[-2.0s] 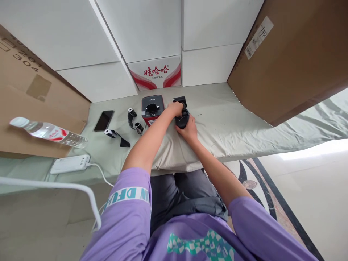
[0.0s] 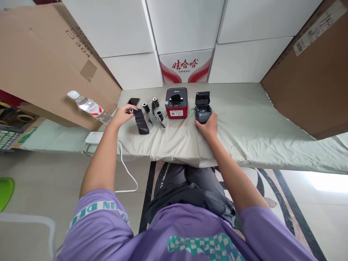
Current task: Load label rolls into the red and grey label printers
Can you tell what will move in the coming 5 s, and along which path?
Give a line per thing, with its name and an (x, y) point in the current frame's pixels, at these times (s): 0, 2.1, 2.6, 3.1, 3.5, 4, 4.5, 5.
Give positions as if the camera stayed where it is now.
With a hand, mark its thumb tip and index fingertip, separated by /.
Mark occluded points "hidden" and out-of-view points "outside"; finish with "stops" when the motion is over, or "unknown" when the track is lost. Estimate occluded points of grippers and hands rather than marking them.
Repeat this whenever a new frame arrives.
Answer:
black and white label roll: (134, 112) (189, 120) (189, 124) (193, 126) (208, 110) (203, 105) stops
right hand: (196, 121)/(211, 109) (197, 121)/(195, 120) (202, 120)/(200, 123) (188, 131)/(195, 122) (204, 112)/(209, 107) (199, 108)/(204, 103) (206, 106)/(204, 103) (206, 108)/(202, 104)

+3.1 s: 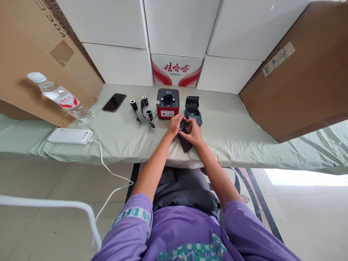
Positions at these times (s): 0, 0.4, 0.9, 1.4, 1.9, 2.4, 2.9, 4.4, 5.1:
black and white label roll: (184, 128) (199, 114) (193, 108) (192, 109) (193, 109) (191, 113) hidden hidden hidden
left hand: (184, 113)/(185, 122) (180, 110)/(185, 117) (181, 109)/(185, 120) (181, 110)/(186, 121) (182, 111)/(186, 121) (183, 113)/(186, 122) (182, 112)/(186, 122) (178, 113)/(181, 121) (175, 113)/(179, 120)
right hand: (178, 132)/(186, 124) (194, 115)/(199, 110) (189, 111)/(194, 107) (196, 110)/(194, 107) (195, 112)/(191, 107) (196, 110)/(190, 110) (195, 111)/(192, 112) (187, 125)/(195, 113) (201, 120)/(206, 114)

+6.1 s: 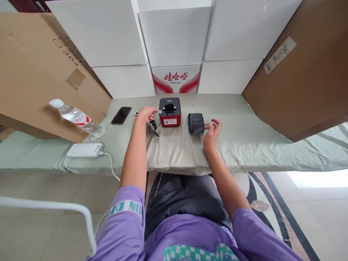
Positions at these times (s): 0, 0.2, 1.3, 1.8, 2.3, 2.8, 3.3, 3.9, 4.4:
black label roll: (153, 125) (153, 125) (153, 125) (153, 125) (153, 125) (153, 123) (160, 101) (168, 106) (171, 109)
white label roll with dark tail: hidden hidden (171, 107) (131, 97) (128, 127) hidden hidden (128, 125) (128, 125)

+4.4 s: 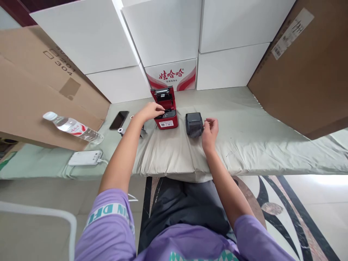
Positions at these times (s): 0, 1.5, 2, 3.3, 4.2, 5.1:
left hand: (163, 113)/(165, 113) (159, 111)/(159, 111) (159, 113)/(161, 111) (154, 112)/(158, 109) (156, 111)/(155, 102) (181, 130)/(185, 121)
right hand: (207, 123)/(206, 122) (172, 100)/(172, 99) (171, 98)/(172, 99) (173, 106)/(172, 100) (171, 107)/(172, 101) (202, 109)/(201, 108)

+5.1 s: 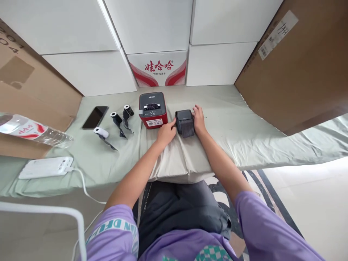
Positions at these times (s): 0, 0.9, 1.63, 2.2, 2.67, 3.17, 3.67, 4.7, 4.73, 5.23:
black label roll: (116, 118) (116, 118) (116, 118) (116, 118) (116, 118) (116, 118) (117, 118) (120, 119) (120, 119) (112, 104)
black and white label roll: hidden hidden (184, 117) (184, 117) (187, 114) (173, 96) (96, 112) (110, 122) stops
left hand: (172, 127)/(175, 118) (173, 127)/(176, 118) (175, 123)/(177, 108) (175, 124)/(177, 108) (175, 124)/(178, 108) (176, 123)/(179, 110) unknown
right hand: (194, 106)/(192, 104) (195, 107)/(194, 106) (193, 110)/(190, 113) (190, 105)/(188, 107) (189, 116)/(187, 114) (176, 97)/(176, 92) (100, 112)/(98, 109) (113, 116)/(112, 116) (114, 116)/(112, 116) (109, 105)/(107, 100)

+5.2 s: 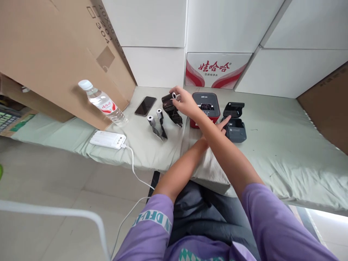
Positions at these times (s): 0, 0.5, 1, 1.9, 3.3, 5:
grey label printer: (235, 127) (232, 135) (232, 129) (234, 128) (234, 130) (229, 131)
black label roll: (173, 99) (240, 110) (246, 118) (236, 124) hidden hidden
left hand: (223, 130)/(228, 116) (223, 130)/(226, 124) (220, 129)/(223, 115) (221, 130)/(224, 116) (220, 132)/(222, 123) (218, 132)/(221, 124)
right hand: (171, 99)/(168, 94) (252, 98)/(232, 94) (239, 121)/(238, 111) (236, 109)/(233, 103) (237, 120)/(230, 117) (220, 96)/(212, 95)

